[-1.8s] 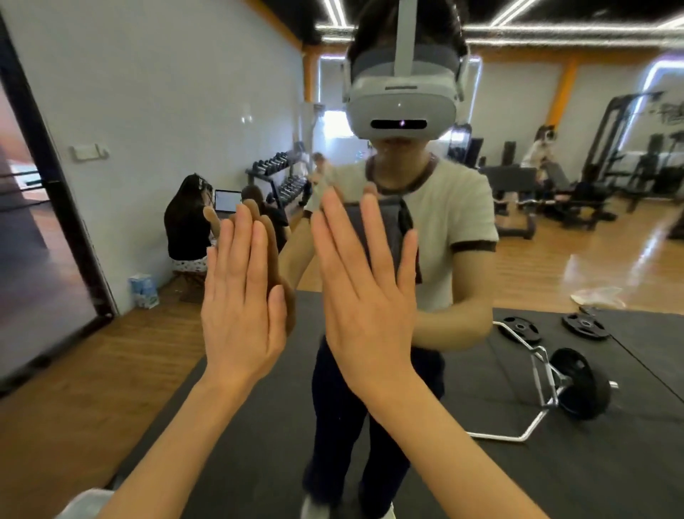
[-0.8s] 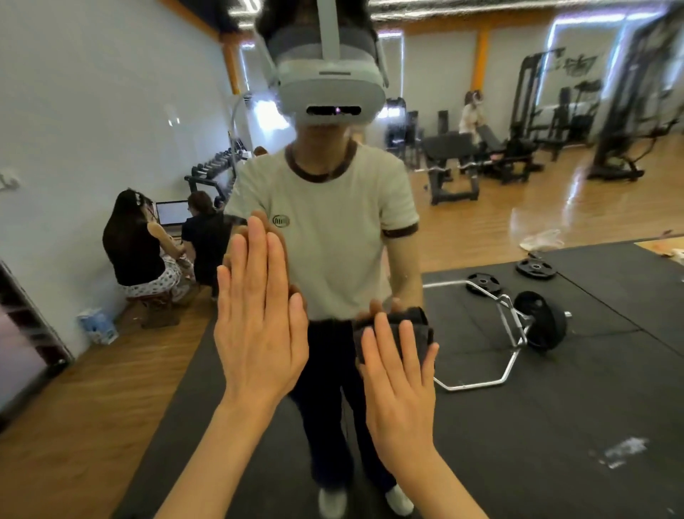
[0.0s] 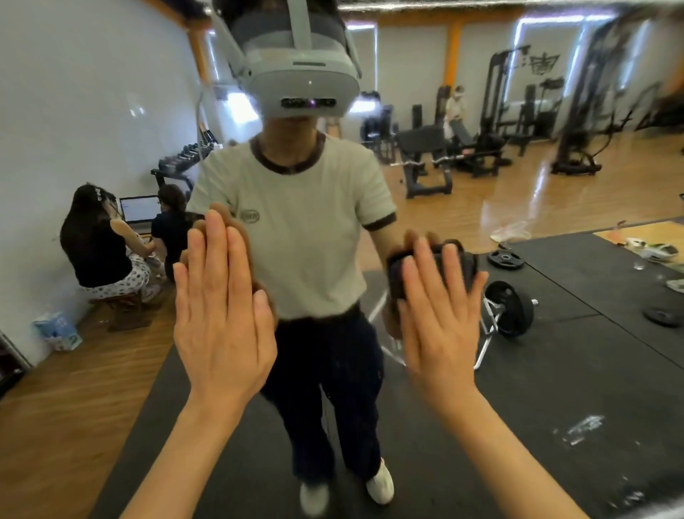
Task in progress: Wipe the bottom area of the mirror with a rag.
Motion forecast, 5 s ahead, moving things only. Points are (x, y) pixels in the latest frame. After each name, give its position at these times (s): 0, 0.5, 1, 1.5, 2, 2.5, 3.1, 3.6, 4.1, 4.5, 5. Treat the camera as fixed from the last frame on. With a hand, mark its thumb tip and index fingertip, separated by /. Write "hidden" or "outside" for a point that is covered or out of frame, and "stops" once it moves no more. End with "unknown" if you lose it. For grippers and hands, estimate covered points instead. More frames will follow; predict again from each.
dark gray rag: (433, 276) (421, 283) (403, 251) (330, 269) (308, 227) (355, 159) (382, 213) (411, 228) (510, 241) (637, 236) (660, 201)
left hand: (247, 281)/(215, 224) (246, 281)/(211, 223) (248, 282)/(212, 223) (251, 284)/(221, 224) (253, 283)/(217, 223) (283, 215)/(242, 139) (296, 211)/(288, 139) (297, 212)/(282, 138) (439, 233)/(429, 161) (445, 232)/(446, 166) (448, 230)/(445, 168)
right hand: (409, 288)/(417, 246) (402, 299)/(406, 254) (392, 276)/(378, 228) (308, 295)/(278, 258) (262, 255)/(243, 207) (305, 169)/(314, 114) (351, 229)/(358, 179) (388, 245)/(398, 193) (476, 240)/(500, 195) (636, 228)/(671, 197) (648, 199)/(682, 161)

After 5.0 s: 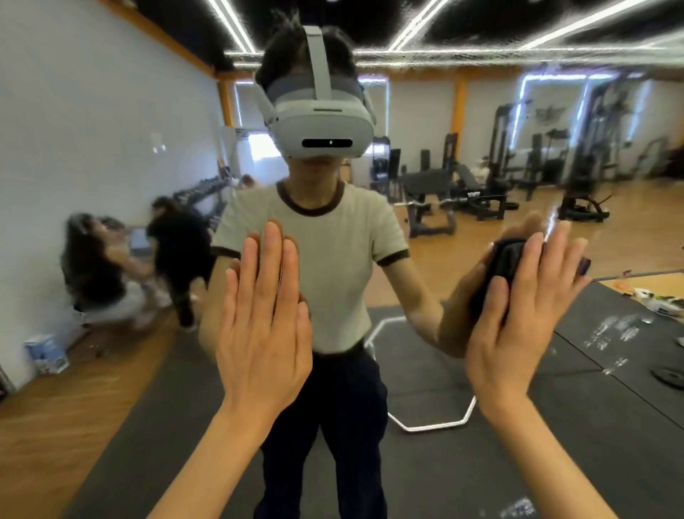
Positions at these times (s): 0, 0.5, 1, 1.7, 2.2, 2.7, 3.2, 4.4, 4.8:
dark gray rag: (524, 273) (528, 213) (525, 184) (565, 223) (607, 255) (602, 294) (670, 285) (667, 245) outside
left hand: (295, 294)/(276, 236) (294, 295)/(273, 236) (294, 294)/(267, 228) (371, 267)/(348, 209) (378, 266)/(352, 207) (381, 268)/(354, 209) (487, 272)/(485, 214) (492, 274)/(494, 215) (491, 270)/(485, 210)
right hand: (510, 270)/(543, 235) (521, 210)/(551, 167) (514, 182)/(537, 131) (547, 223)/(577, 185) (592, 253)/(612, 221) (578, 296)/(598, 264) (658, 283)/(683, 250) (669, 236)/outside outside

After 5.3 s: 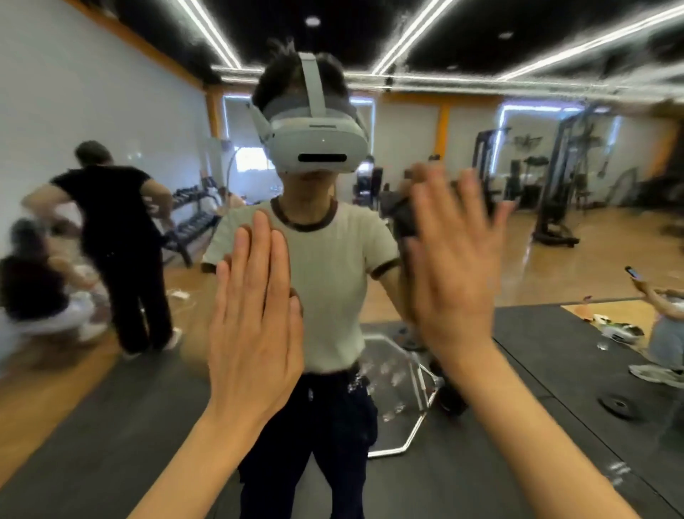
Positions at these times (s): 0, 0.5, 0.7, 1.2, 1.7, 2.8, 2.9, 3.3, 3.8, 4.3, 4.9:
dark gray rag: (438, 227) (374, 278) (527, 280) (489, 297) (530, 290) (550, 221) (654, 229) (558, 282) (592, 282) (646, 271) outside
left hand: (281, 288)/(259, 223) (284, 287)/(258, 225) (284, 287)/(259, 226) (286, 286)/(257, 224) (403, 285)/(400, 222) (424, 284)/(404, 223) (451, 295)/(440, 233) (471, 299)/(463, 243) (554, 307)/(557, 252) (575, 310)/(590, 253) (570, 307)/(576, 251)
right hand: (424, 225)/(437, 174) (353, 291)/(353, 250) (513, 278)/(536, 243) (468, 306)/(479, 268) (509, 297)/(519, 255) (526, 228)/(560, 176) (641, 229)/outside (528, 291)/(549, 253) (567, 293)/(577, 256) (628, 279)/(640, 244) (673, 334)/outside

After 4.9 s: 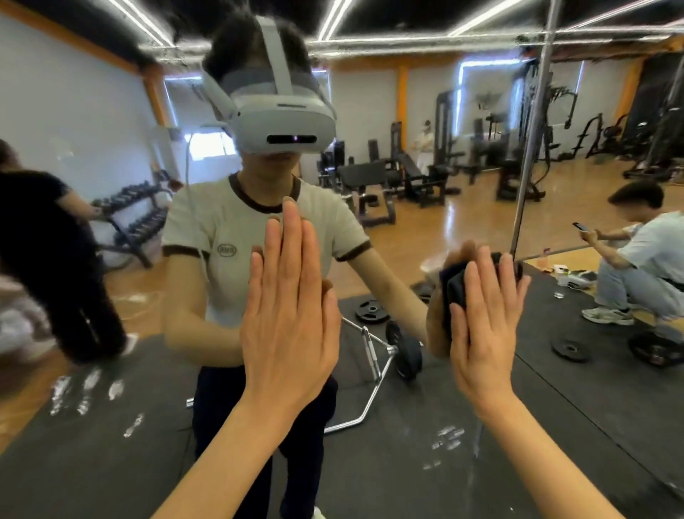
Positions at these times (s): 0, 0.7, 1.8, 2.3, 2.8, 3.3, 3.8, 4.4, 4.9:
dark gray rag: (479, 289) (478, 339) (472, 296) (478, 328) (461, 257) (435, 258) (387, 269) (325, 363) (282, 378)
left hand: (319, 281)/(289, 216) (314, 331)/(289, 270) (297, 350)/(270, 298) (303, 350)/(271, 297) (285, 381)/(255, 335) (283, 380)/(253, 337) (286, 381)/(258, 335) (236, 407)/(200, 364) (237, 412)/(198, 370)
right hand: (460, 293)/(478, 251) (458, 348)/(467, 314) (453, 304)/(466, 264) (461, 340)/(479, 304) (446, 271)/(451, 234) (411, 268)/(419, 233) (364, 285)/(369, 243) (318, 382)/(294, 359) (276, 393)/(247, 377)

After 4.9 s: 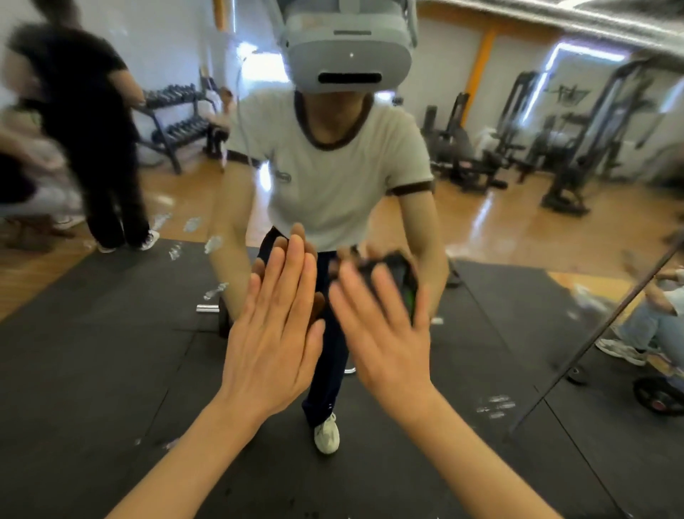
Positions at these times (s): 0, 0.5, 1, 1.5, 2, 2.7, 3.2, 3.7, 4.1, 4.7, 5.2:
dark gray rag: (374, 287) (336, 301) (291, 302) (266, 317) (225, 314) (243, 301) (256, 303) (233, 298) (256, 320) (236, 261) (206, 272)
left hand: (319, 307)/(304, 247) (204, 309)/(155, 241) (201, 305)/(156, 243) (125, 277)/(54, 198) (73, 241)/(0, 157) (70, 240)/(6, 163) (68, 239)/outside (70, 237)/(8, 162) (64, 234)/(3, 160) (68, 237)/(12, 162) (73, 243)/(22, 166)
right hand: (356, 302)/(346, 272) (326, 318)/(299, 288) (280, 322)/(249, 289) (255, 339)/(214, 310) (213, 330)/(181, 301) (213, 289)/(208, 270) (234, 296)/(237, 287) (216, 290)/(217, 280) (234, 306)/(232, 295) (210, 251)/(213, 231) (164, 258)/(186, 243)

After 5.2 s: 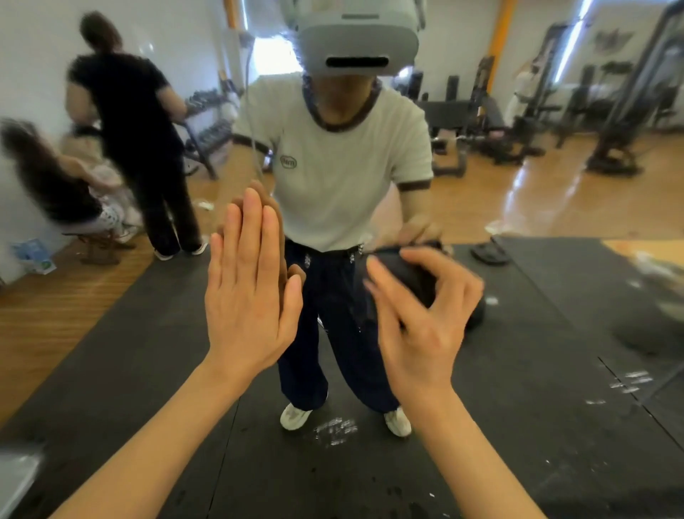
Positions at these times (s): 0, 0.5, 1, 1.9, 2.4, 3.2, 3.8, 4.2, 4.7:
dark gray rag: (406, 278) (384, 264) (388, 249) (361, 311) (344, 256) (335, 227) (334, 250) (437, 239) (372, 252)
left hand: (289, 263)/(260, 204) (290, 264)/(255, 197) (292, 265)/(261, 203) (250, 257)/(212, 190) (253, 257)/(216, 194) stops
right hand: (372, 269)/(378, 254) (362, 256)/(364, 241) (364, 234)/(361, 218) (346, 331)/(319, 303) (327, 267)/(316, 226) (316, 226)/(309, 217) (313, 249)/(304, 232) (430, 242)/(454, 205) (352, 258)/(361, 208)

